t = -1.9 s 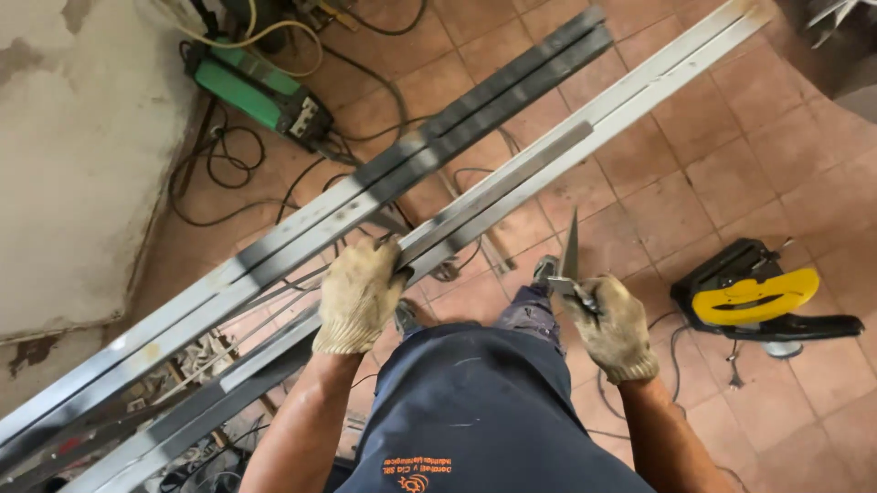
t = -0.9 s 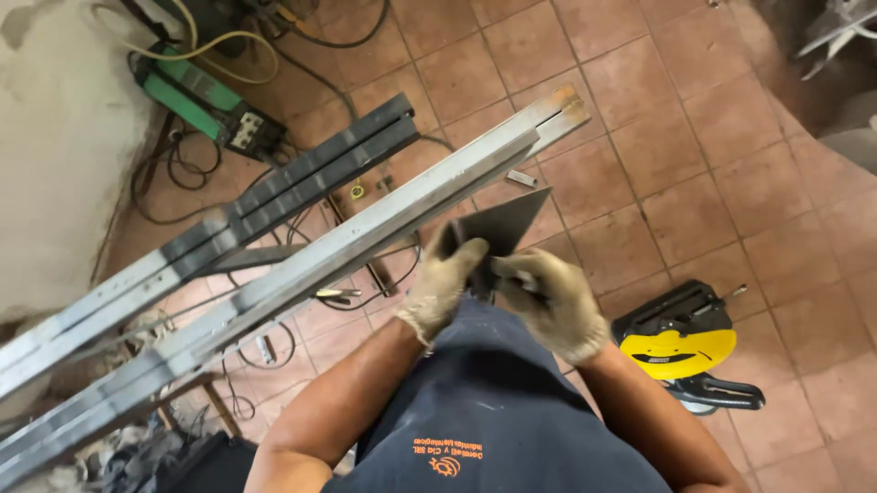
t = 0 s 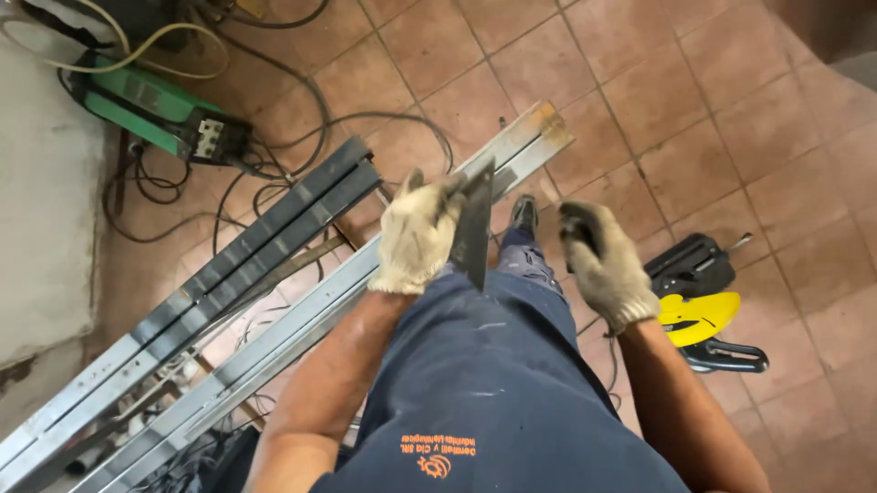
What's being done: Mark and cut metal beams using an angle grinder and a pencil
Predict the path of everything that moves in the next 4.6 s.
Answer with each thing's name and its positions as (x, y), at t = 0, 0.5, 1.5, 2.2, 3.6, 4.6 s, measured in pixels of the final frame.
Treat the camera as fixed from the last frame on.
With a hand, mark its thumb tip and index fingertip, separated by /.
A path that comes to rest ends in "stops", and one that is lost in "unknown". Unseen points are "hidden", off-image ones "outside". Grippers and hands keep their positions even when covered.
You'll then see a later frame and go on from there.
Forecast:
red-capped marking scriber: (575, 230) (586, 211) (553, 220) (535, 213) (541, 213) (585, 230)
left hand: (460, 197)/(463, 180) (482, 199)/(479, 183) (485, 195)/(482, 177) (486, 197)/(479, 177) (486, 197)/(480, 179) (483, 202)/(476, 187)
right hand: (574, 241)/(573, 204) (563, 213)/(568, 199) (528, 229)/(542, 219) (513, 215)/(535, 222) (525, 215)/(532, 217) (572, 221)/(574, 210)

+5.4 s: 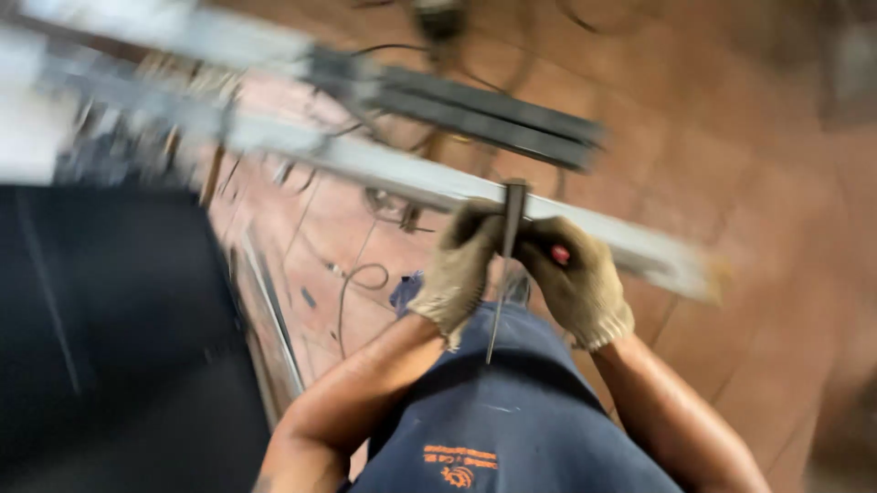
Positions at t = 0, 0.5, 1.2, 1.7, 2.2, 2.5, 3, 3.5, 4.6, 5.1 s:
triangular metal square: (510, 240) (308, 178) (288, 174) (291, 176) (292, 183) (289, 184) (287, 183) (277, 176) (289, 181) (269, 178)
red-capped marking scriber: (551, 251) (335, 157) (325, 160) (327, 158) (323, 165) (320, 165) (323, 166) (271, 86) (208, 121) (204, 113)
left hand: (501, 215)/(503, 207) (292, 162)/(309, 167) (256, 143)/(272, 183) (264, 144)/(270, 182) (265, 148)/(282, 187) (254, 141)/(286, 182) (257, 143)/(262, 183) (262, 149)/(269, 186) (270, 154)/(293, 184) (257, 151)/(263, 188)
right hand: (521, 245)/(528, 224) (322, 154)/(321, 147) (311, 152)/(312, 143) (317, 152)/(309, 142) (313, 157)/(306, 149) (311, 158)/(304, 150) (314, 158)/(308, 151) (226, 64)/(297, 79) (206, 128)/(224, 116) (199, 125)/(221, 113)

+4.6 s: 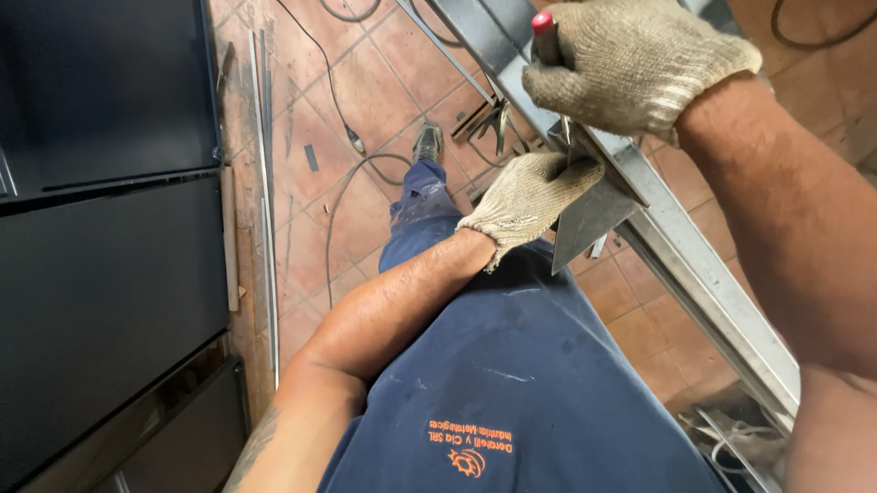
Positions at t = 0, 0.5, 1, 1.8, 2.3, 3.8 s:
red-capped marking scriber: (552, 66) (566, 59) (564, 47) (548, 71) (547, 68) (705, 62)
left hand: (600, 167)/(575, 198) (601, 165)/(555, 201) (597, 161)/(557, 202) (598, 167)/(573, 197) (598, 165)/(570, 203) (600, 164)/(556, 198)
right hand: (541, 74)/(589, 78) (548, 74)/(595, 79) (526, 54)/(578, 65) (520, 82)/(572, 84) (521, 77)/(582, 95) (711, 52)/(675, 53)

